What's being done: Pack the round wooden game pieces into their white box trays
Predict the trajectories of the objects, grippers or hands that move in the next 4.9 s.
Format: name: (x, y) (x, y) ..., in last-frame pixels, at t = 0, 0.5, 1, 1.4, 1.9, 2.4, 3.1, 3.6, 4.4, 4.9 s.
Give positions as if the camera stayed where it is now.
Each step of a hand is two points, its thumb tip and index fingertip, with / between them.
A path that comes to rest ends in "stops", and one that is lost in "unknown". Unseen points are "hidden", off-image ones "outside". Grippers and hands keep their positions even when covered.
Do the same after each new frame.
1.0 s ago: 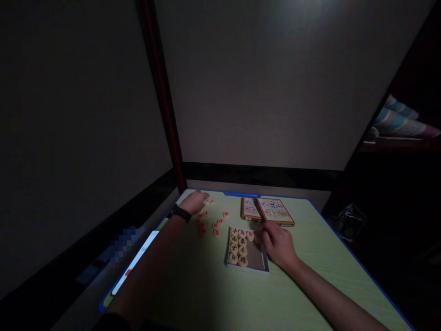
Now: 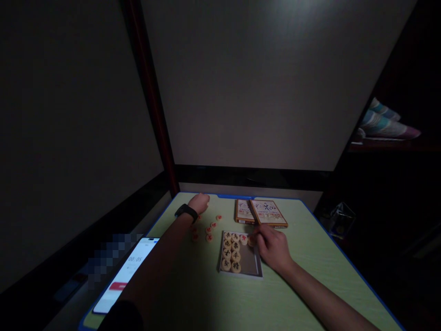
round wooden piece with red character: (220, 212) (237, 218) (244, 229) (243, 229) hidden hidden hidden hidden (241, 269) (241, 269)
round wooden piece with red character: hidden hidden hidden hidden (240, 224) (241, 225) (241, 225) (242, 227) (252, 232) (249, 250)
left hand: (205, 204)/(207, 205) (237, 221)/(239, 214) (251, 239)/(245, 227) (251, 237)/(245, 227) (244, 229)/(237, 221) (246, 232)/(239, 223) (245, 232)/(239, 224) (245, 233)/(240, 226) (243, 231)/(239, 223) (240, 232)/(240, 224)
right hand: (260, 234)/(255, 238) (255, 236)/(249, 224) (251, 238)/(245, 230) (252, 238)/(246, 228) (254, 242)/(252, 237) (251, 244)/(249, 241) (253, 251)/(247, 242) (255, 253)/(248, 245) (254, 235)/(247, 231) (254, 255)/(248, 257)

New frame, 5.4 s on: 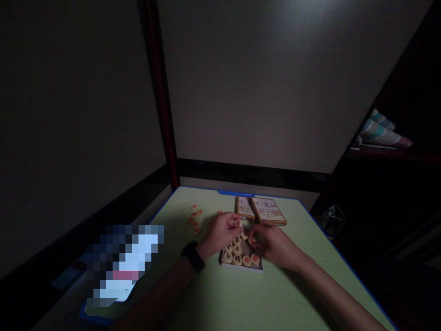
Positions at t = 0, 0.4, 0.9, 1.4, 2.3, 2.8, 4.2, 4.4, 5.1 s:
left hand: (241, 229)/(241, 221) (241, 228)/(242, 222) (242, 229)/(242, 222) (242, 229)/(242, 222) (247, 237)/(247, 223) (247, 230)/(251, 224) (251, 224)/(253, 221) (250, 225)/(251, 221) (242, 224)/(241, 216)
right hand: (256, 243)/(250, 240) (247, 244)/(253, 242) (253, 248)/(254, 248) (251, 242)/(253, 240) (247, 236)/(239, 227) (257, 229)/(251, 235) (257, 227)/(255, 226) (253, 229)/(252, 225) (253, 236)/(250, 231)

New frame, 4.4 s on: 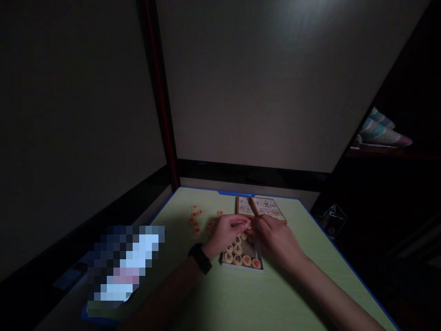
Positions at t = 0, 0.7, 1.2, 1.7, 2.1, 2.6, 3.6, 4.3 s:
round wooden piece with red character: (220, 213) (220, 213) (220, 213) (220, 213) (220, 213) (220, 213) (220, 211) (248, 238)
left hand: (250, 225)/(251, 222) (242, 224)/(241, 217) (233, 217)/(234, 215) (228, 211)/(228, 209) (194, 210)/(199, 209) (199, 222)/(205, 220) (211, 223)/(212, 223) (209, 225)/(212, 224)
right hand: (253, 229)/(252, 225) (253, 236)/(250, 231) (252, 237)/(253, 238) (252, 235)/(252, 237) (255, 235)/(255, 236) (255, 232)/(253, 235) (222, 213)/(220, 214) (253, 241)/(246, 239)

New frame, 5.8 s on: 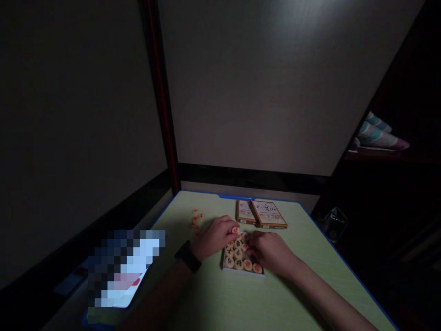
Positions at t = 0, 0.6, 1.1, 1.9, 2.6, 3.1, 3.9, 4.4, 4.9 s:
round wooden piece with red character: (235, 231) (243, 230) (246, 247) (245, 246) (246, 247) hidden hidden hidden hidden
left hand: (238, 235)/(240, 232) (247, 242)/(246, 231) (235, 229)/(237, 231) (233, 229)/(235, 232) (199, 221)/(196, 226) (207, 243)/(210, 235) (210, 243)/(211, 237) stops
right hand: (251, 249)/(252, 250) (250, 241)/(241, 236) (251, 249)/(244, 249) (251, 249)/(244, 246) (256, 242)/(247, 242) (259, 253)/(254, 258) (253, 248)/(249, 246) (252, 254)/(247, 248) (254, 252)/(248, 247)

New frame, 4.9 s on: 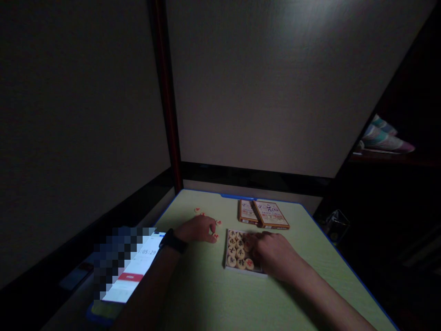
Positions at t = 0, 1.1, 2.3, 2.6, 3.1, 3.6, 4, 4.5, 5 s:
round wooden piece with red character: (215, 236) (215, 236) (215, 236) (215, 236) (215, 236) (214, 237) (214, 236) (245, 230) (249, 259)
round wooden piece with red character: hidden hidden hidden hidden (202, 215) (207, 214) (212, 214) (218, 213) (226, 221)
left hand: (214, 241)/(213, 236) (213, 242)/(212, 235) (213, 243)/(213, 236) (212, 243)/(213, 236) (194, 209)/(194, 211) (205, 216)/(205, 215) (205, 217)/(205, 220) (218, 214)/(220, 214) (227, 222)/(229, 223)
right hand: (256, 252)/(250, 247) (257, 263)/(252, 259) (257, 245)/(253, 244) (258, 244)/(255, 247) (257, 243)/(253, 248) (216, 237)/(212, 236) (217, 234)/(208, 233) (249, 234)/(241, 231) (257, 263)/(246, 262)

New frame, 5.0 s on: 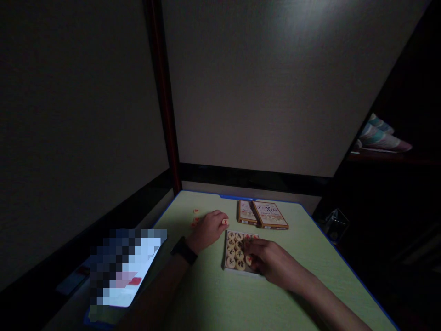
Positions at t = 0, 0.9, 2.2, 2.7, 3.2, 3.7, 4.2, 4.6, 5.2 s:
round wooden piece with red character: (225, 222) (226, 224) (227, 223) (237, 230) (245, 236) (247, 248) hidden hidden hidden
left hand: (226, 223)/(228, 224) (227, 225)/(230, 225) (227, 225)/(231, 223) (239, 234)/(241, 229) (250, 254)/(248, 237) (220, 208)/(221, 208) (202, 199)/(204, 197) (195, 210)/(192, 214) (198, 217)/(198, 218)
right hand: (256, 264)/(245, 263) (254, 263)/(246, 257) (257, 259)/(245, 252) (255, 247)/(246, 239) (255, 252)/(244, 244) (252, 259)/(244, 255) (254, 260)/(248, 257) (255, 260)/(249, 258) (256, 255)/(253, 258)

